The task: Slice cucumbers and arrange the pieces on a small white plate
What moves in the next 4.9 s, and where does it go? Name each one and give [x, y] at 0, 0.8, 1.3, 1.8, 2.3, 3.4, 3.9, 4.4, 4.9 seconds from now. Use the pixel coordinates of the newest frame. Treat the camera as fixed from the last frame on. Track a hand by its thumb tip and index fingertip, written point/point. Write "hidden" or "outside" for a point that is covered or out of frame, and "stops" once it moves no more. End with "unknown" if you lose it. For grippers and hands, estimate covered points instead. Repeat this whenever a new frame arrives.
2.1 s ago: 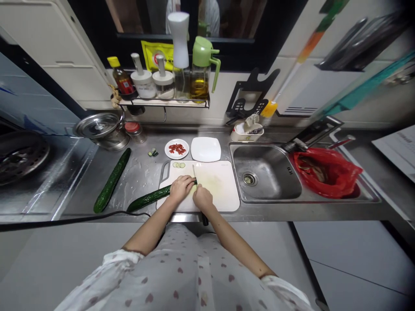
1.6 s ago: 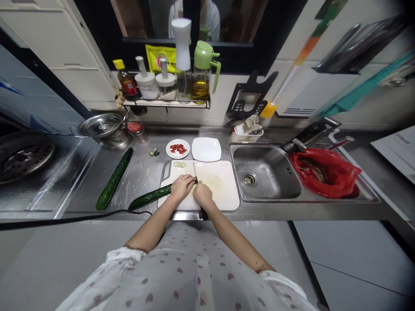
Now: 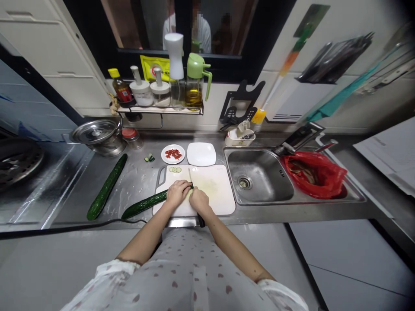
kitchen knife with black handle: [195, 190] [204, 192] [206, 194] [209, 198] [214, 200] [219, 197] stops
thin cucumber slice: hidden hidden [201, 188] [196, 189] [188, 176] [180, 170] stops
left hand: [189, 187]/[192, 184] [188, 186]/[190, 182] [182, 179]/[184, 175] [198, 190]/[198, 187] [187, 177]/[187, 176] [178, 171]/[177, 168] [177, 171]/[177, 169] [173, 171]/[171, 169] [177, 175]/[176, 174]
right hand: [194, 193]/[193, 191] [207, 198]/[205, 195] [212, 199]/[207, 192] [208, 202]/[204, 191] [216, 205]/[214, 195] [220, 203]/[219, 193] [220, 203]/[219, 193] [220, 202]/[218, 193] [219, 199]/[217, 194]

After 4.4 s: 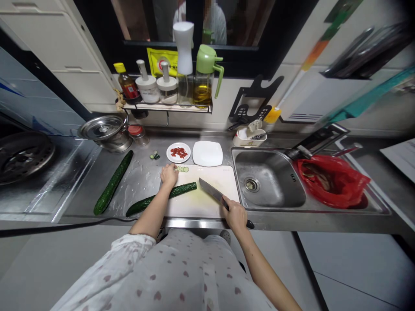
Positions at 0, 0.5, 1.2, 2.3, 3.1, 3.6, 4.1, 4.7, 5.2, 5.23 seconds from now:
kitchen knife with black handle: [223, 200] [222, 199] [207, 196] [201, 194] [201, 198] [201, 200] [199, 195] [200, 198] [198, 193] [197, 193]
left hand: [178, 170]/[176, 168] [182, 175]/[181, 173] [192, 188]/[195, 184] stops
right hand: [225, 205]/[223, 196] [224, 203]/[222, 197] [207, 196]/[207, 196] [202, 196]/[201, 193] [203, 202]/[202, 200] [203, 204]/[201, 202] [200, 199]/[199, 197] [201, 202]/[200, 200] [199, 197]/[198, 195] [199, 196]/[198, 195]

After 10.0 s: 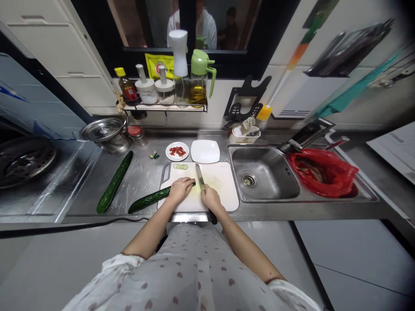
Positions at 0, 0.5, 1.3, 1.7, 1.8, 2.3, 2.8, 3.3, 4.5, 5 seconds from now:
kitchen knife with black handle: [204, 188] [209, 190] [213, 195] [219, 195] [220, 195] [222, 194] [222, 189] [207, 190] [201, 190] [200, 191]
thin cucumber slice: [202, 181] [204, 185] [194, 180] [186, 167] stops
left hand: [191, 184]/[195, 181] [183, 181]/[184, 180] [195, 179]/[194, 179] [185, 169]/[184, 169] [186, 168]/[185, 168] [186, 166]/[185, 166] [187, 171]/[188, 171] [192, 182]/[194, 180] stops
right hand: [204, 191]/[203, 188] [213, 195]/[210, 188] [213, 199]/[209, 189] [221, 202]/[219, 190] [222, 202]/[220, 190] [223, 201]/[222, 190] [222, 191]/[220, 190] [206, 190]/[206, 191] [201, 191]/[201, 190] [201, 192]/[201, 192]

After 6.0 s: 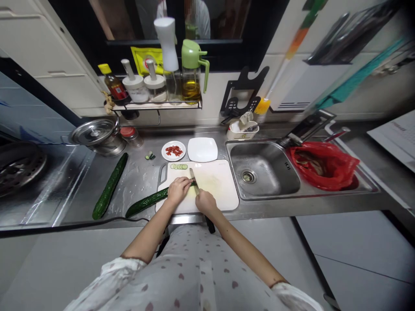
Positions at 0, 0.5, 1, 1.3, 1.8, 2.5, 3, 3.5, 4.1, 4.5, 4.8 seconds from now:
kitchen knife with black handle: [198, 194] [199, 198] [198, 197] [199, 201] [198, 197] [197, 196] [200, 200] [213, 196] stops
thin cucumber slice: hidden hidden hidden hidden hidden [197, 182] [197, 182] [197, 182] [193, 171] [188, 167] [189, 167]
left hand: [190, 183]/[193, 181] [190, 183]/[193, 181] [190, 183]/[193, 181] [190, 183]/[192, 181] [190, 183]/[192, 181] [190, 183]/[192, 181] [190, 183]/[193, 181] [197, 184]/[197, 179] [192, 171]/[191, 171] [185, 165]/[185, 165] [186, 164]/[185, 164]
right hand: [200, 195]/[199, 195] [201, 200]/[200, 199] [200, 199]/[199, 199] [201, 202]/[200, 201] [199, 200]/[198, 199] [198, 199]/[197, 198] [201, 201]/[200, 200] [214, 197]/[213, 197] stops

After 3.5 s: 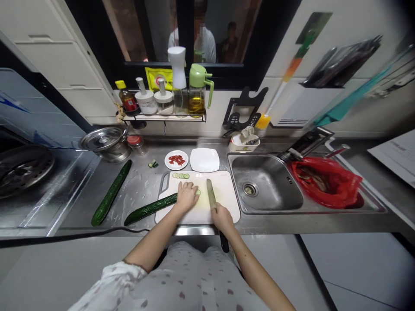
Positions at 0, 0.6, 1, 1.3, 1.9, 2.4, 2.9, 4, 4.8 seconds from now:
kitchen knife with black handle: [214, 207] [215, 207] [216, 206] [215, 205] [209, 203] [208, 204] [206, 205] [204, 204] [202, 204]
thin cucumber slice: [198, 192] [195, 181] [190, 176] stops
left hand: [198, 194]/[198, 190] [194, 180]/[192, 181] [187, 175]/[187, 175] [188, 174]/[187, 174] [190, 192]/[191, 191] [192, 195]/[192, 189] [193, 197]/[193, 191] [194, 197]/[193, 191] [194, 193]/[193, 191]
right hand: [215, 208]/[214, 209] [216, 208]/[214, 209] [217, 207]/[215, 208] [216, 206]/[214, 208] [210, 204]/[208, 205] [209, 205]/[208, 207] [207, 206]/[206, 206] [204, 203]/[204, 205] [202, 204]/[202, 204]

